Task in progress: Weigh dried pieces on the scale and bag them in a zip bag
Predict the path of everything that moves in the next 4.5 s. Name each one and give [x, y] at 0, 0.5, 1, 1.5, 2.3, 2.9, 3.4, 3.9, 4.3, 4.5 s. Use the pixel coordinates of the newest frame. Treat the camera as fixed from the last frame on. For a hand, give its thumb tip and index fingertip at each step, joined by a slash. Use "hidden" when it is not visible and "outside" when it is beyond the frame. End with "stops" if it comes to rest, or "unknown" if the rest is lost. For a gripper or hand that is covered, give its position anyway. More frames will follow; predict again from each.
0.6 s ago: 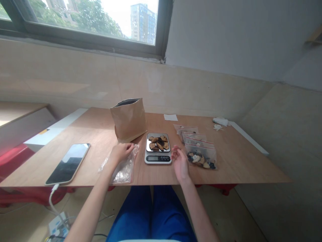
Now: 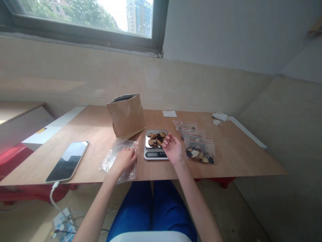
clear zip bag: [127, 160] [142, 141] [136, 130] [134, 129] [135, 135] [137, 143] [136, 144] [137, 144] [136, 144] hidden
bunch of dried pieces: [156, 140] [156, 140] [156, 140] [156, 140] [156, 140] [156, 139] [156, 139] [157, 135] [141, 136] [155, 138]
left hand: [137, 152]/[133, 157] [144, 137]/[142, 144] [144, 136]/[145, 135] [145, 139]/[145, 131] [127, 136]/[125, 135] [132, 140]/[130, 139] stops
right hand: [170, 136]/[170, 135] [145, 135]/[143, 135] [145, 133]/[140, 134] [147, 132]/[145, 133] [167, 129]/[164, 129] [158, 143]/[158, 132] [160, 140]/[158, 135] [160, 133]/[160, 133] [143, 137]/[145, 133] [167, 142]/[164, 137]

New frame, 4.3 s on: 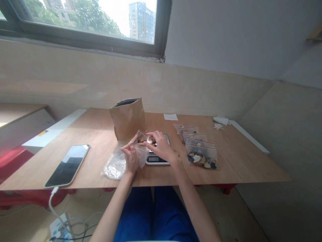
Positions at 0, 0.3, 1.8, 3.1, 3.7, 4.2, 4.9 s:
bunch of dried pieces: [143, 140] [156, 143] [157, 142] [155, 141] [157, 141] [154, 133] [159, 142]
right hand: [145, 142]/[146, 137] [169, 146]/[165, 141] [153, 152]/[149, 147] [153, 143]/[151, 136] [151, 141]/[148, 141] [153, 132]/[152, 131] [157, 145]/[158, 137]

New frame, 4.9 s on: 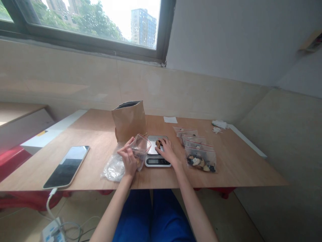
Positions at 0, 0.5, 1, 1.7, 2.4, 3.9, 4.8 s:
bunch of dried pieces: [159, 145] [160, 144] [162, 141] [156, 139] [144, 141] [141, 150] [142, 158]
right hand: [157, 147]/[158, 139] [159, 145]/[158, 142] [160, 141]/[159, 136] [157, 134]/[156, 130] [143, 141]/[141, 139] [144, 142]/[144, 143] [142, 151]/[140, 143]

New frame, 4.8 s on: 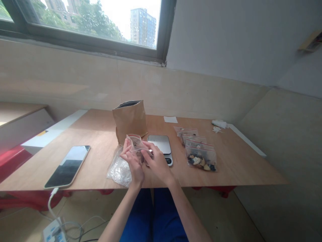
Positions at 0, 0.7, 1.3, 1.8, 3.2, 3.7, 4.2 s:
clear zip bag: [138, 152] [162, 166] [162, 167] [165, 168] [162, 167] stops
bunch of dried pieces: [143, 157] [164, 170] [162, 170] [165, 172] [162, 173] stops
left hand: [129, 152]/[134, 146] [149, 156]/[151, 154] [151, 156]/[152, 156] stops
right hand: [143, 150]/[141, 142] [177, 155]/[168, 150] [178, 155]/[171, 155] [181, 155]/[175, 158] [177, 156]/[173, 158] stops

